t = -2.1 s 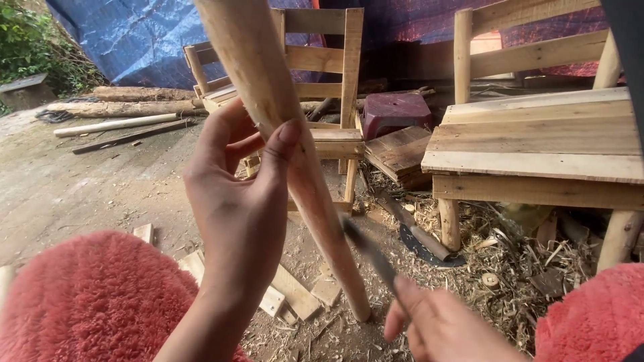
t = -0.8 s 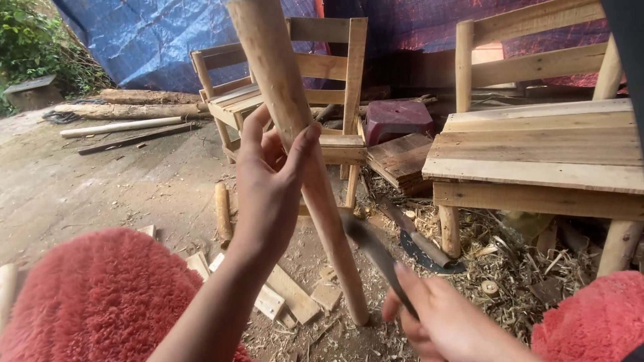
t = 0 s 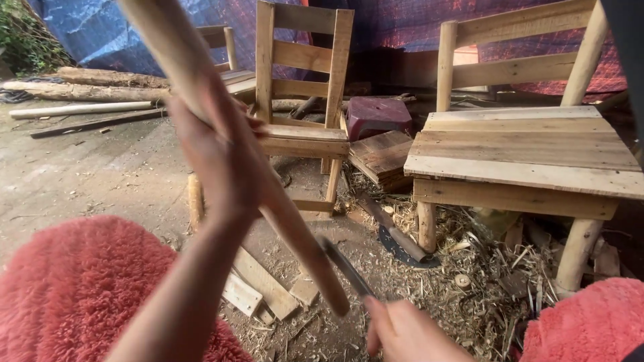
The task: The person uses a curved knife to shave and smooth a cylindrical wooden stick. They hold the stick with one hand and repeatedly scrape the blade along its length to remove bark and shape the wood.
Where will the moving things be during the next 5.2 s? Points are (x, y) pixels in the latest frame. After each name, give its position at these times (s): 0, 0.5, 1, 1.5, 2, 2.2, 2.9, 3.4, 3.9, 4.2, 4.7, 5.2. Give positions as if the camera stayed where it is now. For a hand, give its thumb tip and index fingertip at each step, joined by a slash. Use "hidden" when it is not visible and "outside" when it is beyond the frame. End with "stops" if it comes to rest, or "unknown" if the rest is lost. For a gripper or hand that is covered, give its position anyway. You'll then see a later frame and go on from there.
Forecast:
peeled wooden stick: (245, 161) (202, 157) (207, 172) (195, 164) (200, 173) (206, 172) (199, 185) (203, 192) (202, 195) (191, 207) (192, 195) (201, 196)
curved knife: (358, 284) (341, 236) (349, 246) (362, 244) (377, 244) (350, 231) (364, 246) (367, 229) (450, 218) (434, 212) (434, 208) (403, 215)
left hand: (216, 80)/(221, 84) (28, 34)/(61, 52) outside/(61, 98) outside/(68, 95) outside/(54, 90) outside/(54, 99) outside/(30, 112) outside/(7, 125) (6, 176)/(50, 165) outside/(44, 184) outside/(27, 186) outside/(62, 180)
right hand: (363, 300)/(362, 352) (376, 279)/(383, 333) (347, 288)/(357, 324) (371, 281)/(379, 329) (392, 276)/(399, 330) (374, 277)/(379, 328) (376, 289)/(390, 318) (400, 263)/(402, 319) (451, 250)/(441, 282) (433, 238)/(422, 268) (447, 225)/(434, 249) (424, 229)/(413, 257)

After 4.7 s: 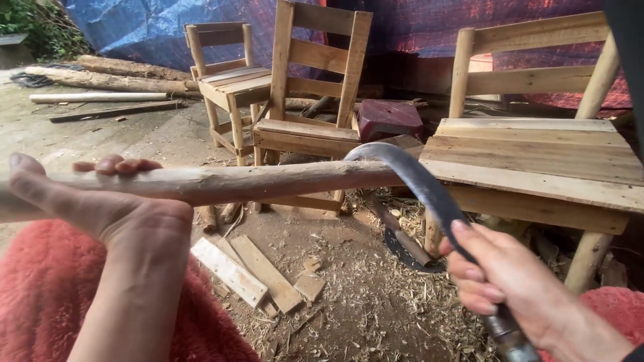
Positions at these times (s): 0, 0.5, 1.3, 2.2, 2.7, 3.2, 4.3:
peeled wooden stick: (209, 185) (219, 186) (215, 183) (222, 177) (269, 163) (308, 151) (268, 152)
curved knife: (444, 211) (412, 216) (449, 214) (411, 230) (431, 240) (421, 245) (395, 298)
left hand: (11, 171)/(55, 166) (35, 155)/(90, 162) (32, 149)/(94, 159) (101, 124)/(92, 106) (291, 150)/(305, 160) (324, 156)/(326, 149) (275, 142)/(282, 147)
right hand: (456, 229)/(441, 251) (433, 232)/(420, 259) (451, 228)/(438, 254) (428, 246)/(420, 270) (449, 250)/(437, 260) (443, 267)/(441, 278) (401, 314)/(377, 309)

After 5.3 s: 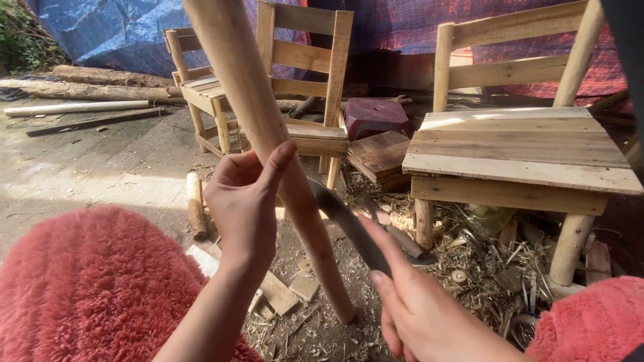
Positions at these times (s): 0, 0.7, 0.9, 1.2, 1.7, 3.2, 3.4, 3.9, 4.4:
peeled wooden stick: (276, 156) (270, 158) (259, 159) (270, 160) (269, 160) (255, 163) (271, 166) (260, 161) (263, 162)
curved knife: (368, 251) (361, 254) (346, 221) (361, 262) (359, 245) (360, 288) (360, 246) (352, 258) (355, 258)
left hand: (286, 150)/(273, 159) (274, 152)/(264, 156) (260, 147)/(249, 158) (272, 149)/(263, 153) (271, 150)/(262, 153) (258, 156)/(255, 157) (268, 153)/(266, 151) (262, 155)/(259, 156) (266, 157)/(262, 155)
right hand: (374, 278)/(363, 209) (365, 293)/(364, 213) (356, 272)/(346, 187) (371, 323)/(364, 256) (365, 293)/(360, 223) (366, 325)/(357, 249) (370, 305)/(364, 235) (363, 316)/(356, 238) (367, 303)/(360, 236)

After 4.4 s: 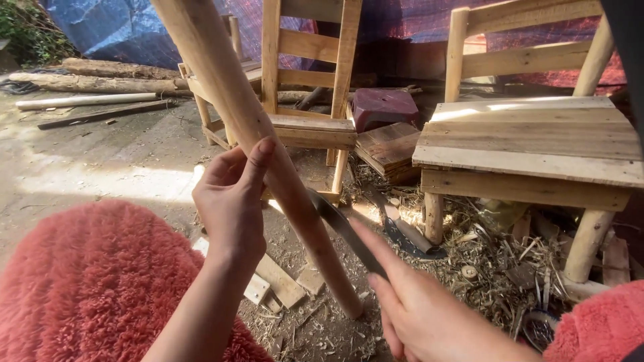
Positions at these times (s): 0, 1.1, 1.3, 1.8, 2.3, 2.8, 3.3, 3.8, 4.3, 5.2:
peeled wooden stick: (268, 153) (265, 158) (275, 157) (274, 157) (274, 152) (261, 156) (254, 158) (255, 155) (257, 154) (276, 157)
curved knife: (362, 251) (363, 254) (366, 258) (365, 246) (368, 239) (368, 274) (357, 248) (355, 239) (362, 261) (377, 265)
left hand: (271, 148)/(266, 145) (262, 147)/(266, 145) (267, 150)/(272, 146) (272, 147)/(276, 143) (274, 145)/(264, 146) (270, 147)/(253, 153) (269, 152)/(255, 151) (264, 150)/(253, 150) (267, 151)/(254, 147) (269, 148)/(278, 147)
right hand: (374, 298)/(368, 229) (377, 309)/(365, 247) (370, 290)/(360, 224) (375, 305)/(368, 235) (375, 287)/(372, 280) (373, 312)/(366, 306) (361, 282)/(354, 260) (362, 296)/(355, 275) (365, 296)/(360, 287) (384, 301)/(378, 276)

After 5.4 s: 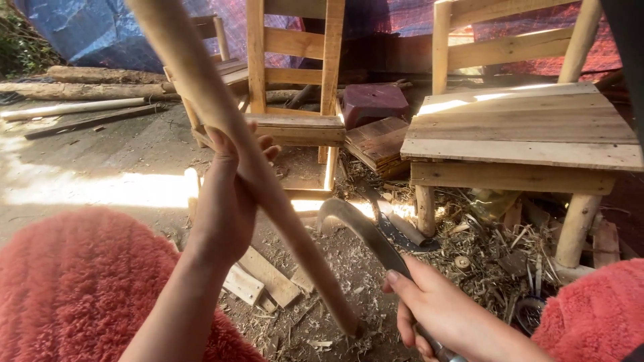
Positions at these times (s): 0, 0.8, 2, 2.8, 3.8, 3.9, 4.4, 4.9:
peeled wooden stick: (249, 161) (215, 172) (204, 178) (210, 185) (216, 209) stops
curved knife: (386, 253) (335, 263) (368, 296) (403, 276) (389, 275) (384, 273) (402, 280) (375, 273)
left hand: (229, 139)/(263, 138) (234, 124)/(235, 153) (191, 135)/(196, 134) (222, 152)/(220, 156) (250, 186)/(240, 202) (249, 183)/(239, 200) (249, 181)/(239, 196) (240, 170)/(240, 189)
right hand: (389, 276)/(383, 293) (351, 314)/(351, 283) (366, 335)/(365, 322) (411, 291)/(400, 302) (399, 293)/(406, 305) (400, 294)/(410, 306) (403, 291)/(408, 299) (390, 289)/(398, 302)

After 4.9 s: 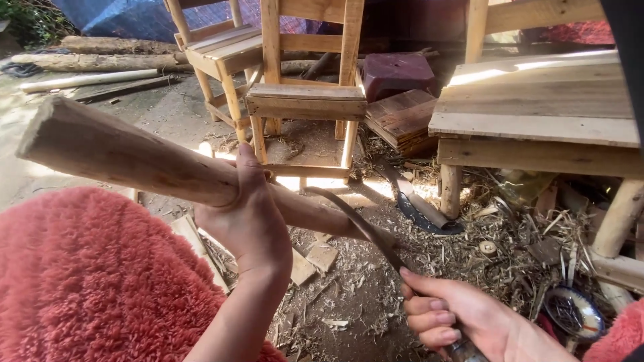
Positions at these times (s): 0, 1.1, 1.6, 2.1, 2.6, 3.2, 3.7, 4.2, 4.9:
peeled wooden stick: (223, 185) (237, 173) (232, 181) (238, 181) (233, 184) (246, 179) (245, 182) (257, 183) (237, 193)
curved knife: (394, 259) (418, 268) (427, 272) (403, 270) (439, 276) (417, 272) (433, 273) (423, 264) (422, 264)
left hand: (250, 146)/(250, 167) (279, 148)/(246, 152) (271, 154)/(247, 161) (268, 146)/(248, 154) (266, 151)/(255, 158) (288, 156)/(271, 162) (282, 161)/(206, 179) (314, 163)/(277, 158) (282, 173)/(264, 175)
right hand: (409, 276)/(418, 291) (430, 284)/(436, 298) (429, 286)/(433, 296) (419, 285)/(427, 299) (438, 290)/(438, 297) (433, 293)/(442, 309) (435, 284)/(448, 299) (426, 279)/(425, 284) (424, 278)/(423, 284)

